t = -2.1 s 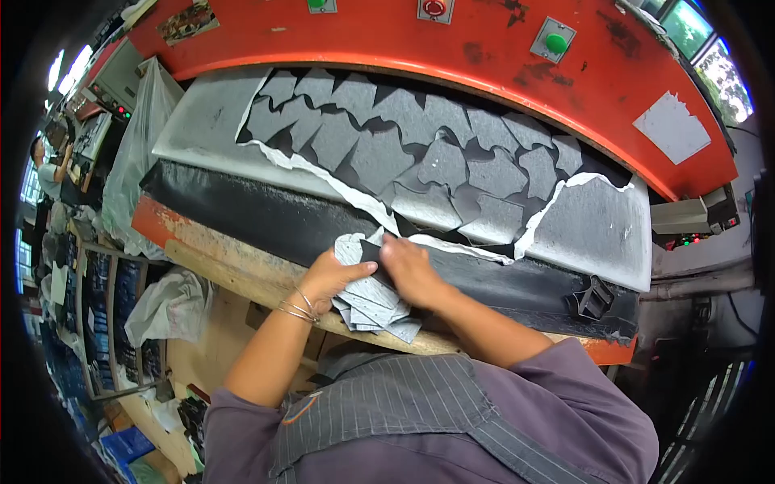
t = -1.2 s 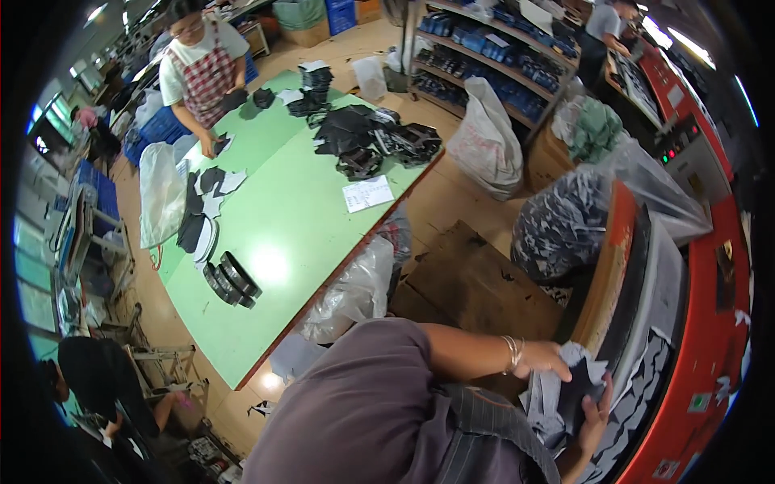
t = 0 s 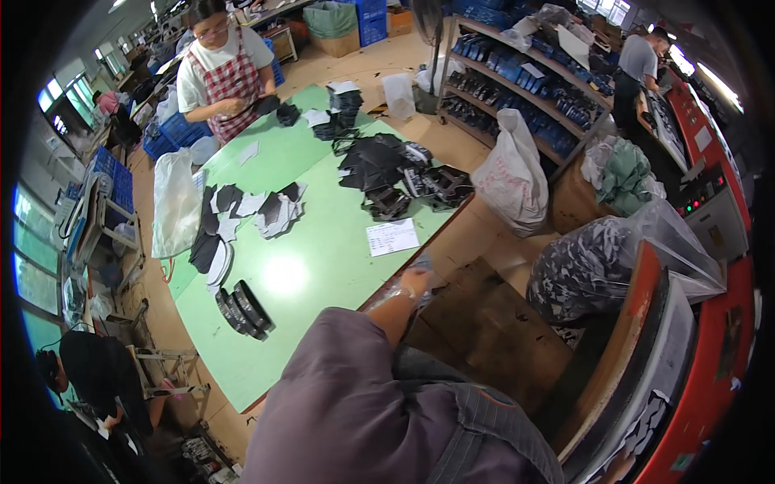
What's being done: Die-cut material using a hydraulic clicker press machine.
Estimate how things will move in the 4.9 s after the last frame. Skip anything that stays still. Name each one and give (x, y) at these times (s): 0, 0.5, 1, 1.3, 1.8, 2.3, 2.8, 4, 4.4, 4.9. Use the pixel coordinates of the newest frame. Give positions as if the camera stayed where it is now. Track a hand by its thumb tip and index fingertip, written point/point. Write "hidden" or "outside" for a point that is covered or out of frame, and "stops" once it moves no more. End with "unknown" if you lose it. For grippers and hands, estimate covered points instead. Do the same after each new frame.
black leather sheet: (642, 433) (621, 423) (631, 417) (624, 417) (602, 434) (593, 459) (591, 458) (598, 420) (587, 421) (587, 421)
metal cutting die: outside outside outside outside outside outside outside (653, 364) (655, 349) (655, 348)
left hand: (431, 272)/(430, 274) (630, 270)/(627, 269) (651, 356)/(648, 348) (653, 336)/(651, 329) (648, 318)/(647, 309) (644, 304)/(643, 295) (643, 292)/(641, 286) (647, 331)/(654, 334) stops
right hand: (630, 446)/(638, 448) (576, 465)/(576, 479) (582, 467)/(571, 477) (574, 463)/(564, 475) (558, 459)/(546, 472) outside outside (643, 377)/(650, 370) (642, 353)/(655, 363) (637, 352)/(649, 365)

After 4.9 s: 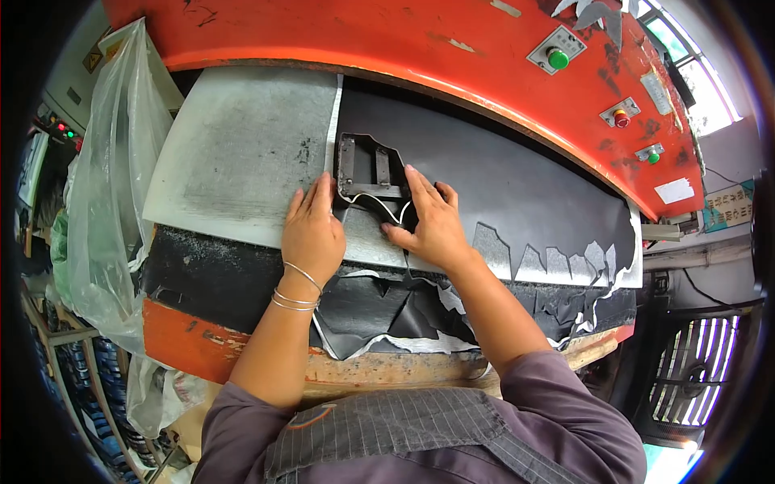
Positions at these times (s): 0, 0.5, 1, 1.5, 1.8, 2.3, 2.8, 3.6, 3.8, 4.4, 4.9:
metal cutting die: (374, 178) (377, 179) (413, 252) (394, 215) (385, 197) (372, 172) (381, 290) (439, 173) (441, 170) hidden hidden
cut leather piece with grey backing: hidden hidden hidden hidden hidden hidden (348, 333) (409, 354) stops
left hand: (328, 215)/(324, 173) (327, 218)/(319, 174) (535, 239)/(532, 220) (467, 352)/(450, 348) (411, 393)/(404, 391) (401, 365)/(400, 359) (363, 337)/(362, 324) (396, 224)/(388, 172) (397, 224)/(388, 171) (601, 180)/(587, 179) (602, 342)/(592, 341)
right hand: (389, 230)/(412, 167) (386, 230)/(415, 170) (665, 244)/(668, 232) (670, 275)/(678, 262) (467, 350)/(471, 306) (369, 206)/(382, 155) (392, 334)/(382, 300) (444, 220)/(473, 174) (443, 219)/(474, 173) (683, 199)/(686, 216) (677, 251)/(676, 246)

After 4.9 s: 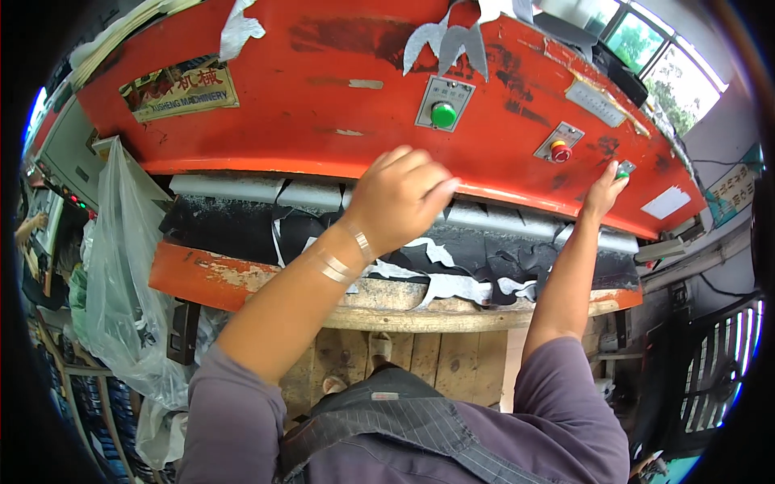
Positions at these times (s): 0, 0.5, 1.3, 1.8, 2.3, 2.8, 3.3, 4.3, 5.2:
metal cutting die: hidden hidden (373, 150) (375, 211) (418, 154) (421, 162) (423, 163) hidden (427, 151)
cut leather piece with grey backing: hidden hidden hidden (377, 178) (384, 195) (383, 194) (379, 200) (355, 228) (355, 228)
left hand: (450, 184)/(442, 185) (402, 294)/(391, 299) (394, 278)/(393, 276) (363, 226)/(357, 202) (382, 207)/(364, 197) (382, 215)/(358, 195) (366, 223)/(373, 213) (454, 118)/(438, 124) (396, 287)/(389, 291)
right hand: (615, 161)/(626, 168) (633, 177)/(634, 168) (373, 175)/(386, 146) (377, 233)/(372, 220) (419, 181)/(423, 159) (432, 191)/(437, 166) (434, 193)/(438, 169) (609, 138)/(626, 139) (428, 211)/(432, 179)

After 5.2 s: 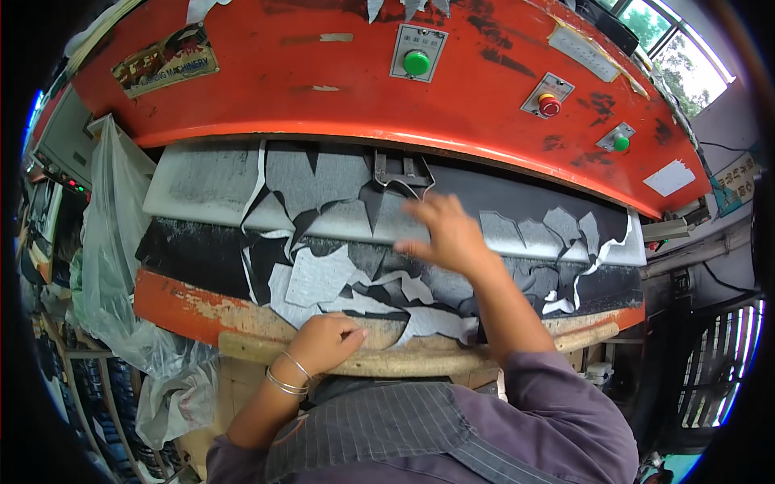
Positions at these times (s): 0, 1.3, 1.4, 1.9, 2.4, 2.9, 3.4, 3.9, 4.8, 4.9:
metal cutting die: (402, 171) (454, 185) (454, 184) (456, 186) (458, 189) (461, 193) (464, 197) (465, 237) (501, 192) (502, 190)
left hand: (364, 336)/(357, 338) (420, 217)/(417, 177) (418, 218)/(416, 178) (418, 223)/(417, 180) (424, 109)/(413, 117) (439, 351)/(432, 344) (428, 356)/(423, 351) (451, 277)/(426, 222) (474, 231)/(465, 190) (472, 231)/(465, 190)
right hand: (402, 248)/(408, 206) (465, 226)/(487, 193) (464, 227)/(485, 194) (462, 224)/(485, 193) (657, 149)/(673, 160) (436, 367)/(435, 337) (453, 298)/(452, 265) (464, 274)/(462, 249) (511, 228)/(523, 193) (511, 229)/(523, 193)

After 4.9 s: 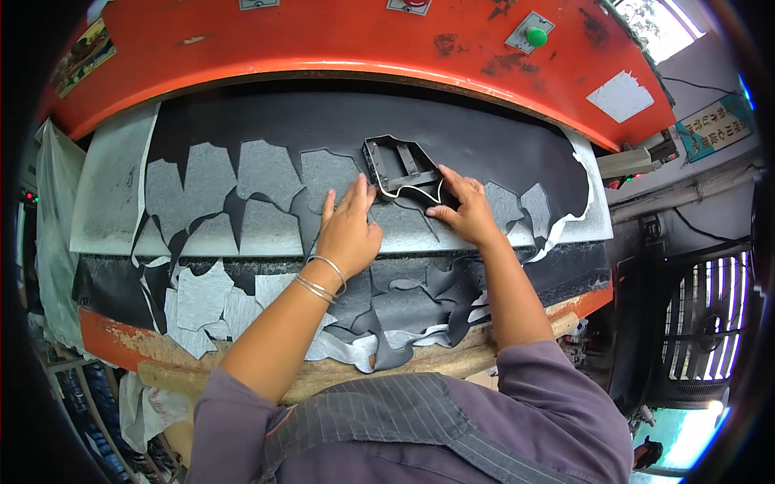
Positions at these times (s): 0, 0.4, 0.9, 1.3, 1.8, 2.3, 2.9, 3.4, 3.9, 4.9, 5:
metal cutting die: (403, 169) (403, 167) (439, 232) (423, 205) (409, 182) (399, 166) (385, 184) (426, 250) (477, 196) (466, 165) (463, 163)
cut leather piece with grey backing: hidden hidden hidden hidden hidden hidden hidden hidden (381, 320) (421, 278) (421, 278)
left hand: (370, 225)/(357, 174) (370, 225)/(352, 173) (196, 90)/(200, 104) (342, 371)/(329, 371) (364, 388)/(352, 383) (355, 281)/(361, 262) (364, 217)/(338, 173) (431, 289)/(392, 232) (390, 339)/(339, 285) (427, 201)/(403, 164) (429, 204)/(408, 165)
right hand: (428, 215)/(442, 167) (425, 215)/(438, 166) (647, 124)/(664, 125) (426, 337)/(434, 302) (392, 390)/(386, 373) (401, 198)/(400, 164) (386, 216)/(389, 188) (441, 289)/(420, 262) (479, 229)/(462, 204) (485, 189)/(480, 148) (484, 191)/(480, 148)

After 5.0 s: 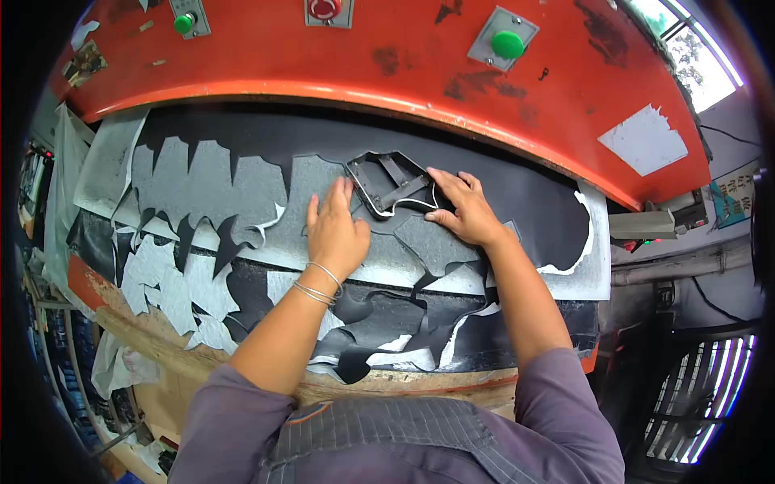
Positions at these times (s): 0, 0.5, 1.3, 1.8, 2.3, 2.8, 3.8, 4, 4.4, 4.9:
metal cutting die: (390, 183) (386, 196) (386, 196) (386, 196) (389, 222) (447, 286) (465, 181) stops
cut leather piece with grey backing: hidden hidden hidden hidden hidden (418, 335) (390, 306) stops
left hand: (356, 223)/(339, 180) (157, 108)/(169, 104) (345, 369)/(339, 363) (359, 283)/(350, 273) (361, 257)/(340, 215) (394, 325)/(388, 319) (413, 198)/(412, 152) (413, 199)/(414, 155) (417, 216)/(418, 176) (420, 222)/(420, 180)
right hand: (429, 220)/(431, 171) (508, 139)/(534, 119) (384, 384)/(384, 361) (405, 266)/(408, 212) (411, 257)/(406, 229) (457, 328)/(440, 293) (453, 217)/(479, 184) (462, 210)/(479, 184) (468, 230)/(486, 192) (469, 228)/(482, 197)

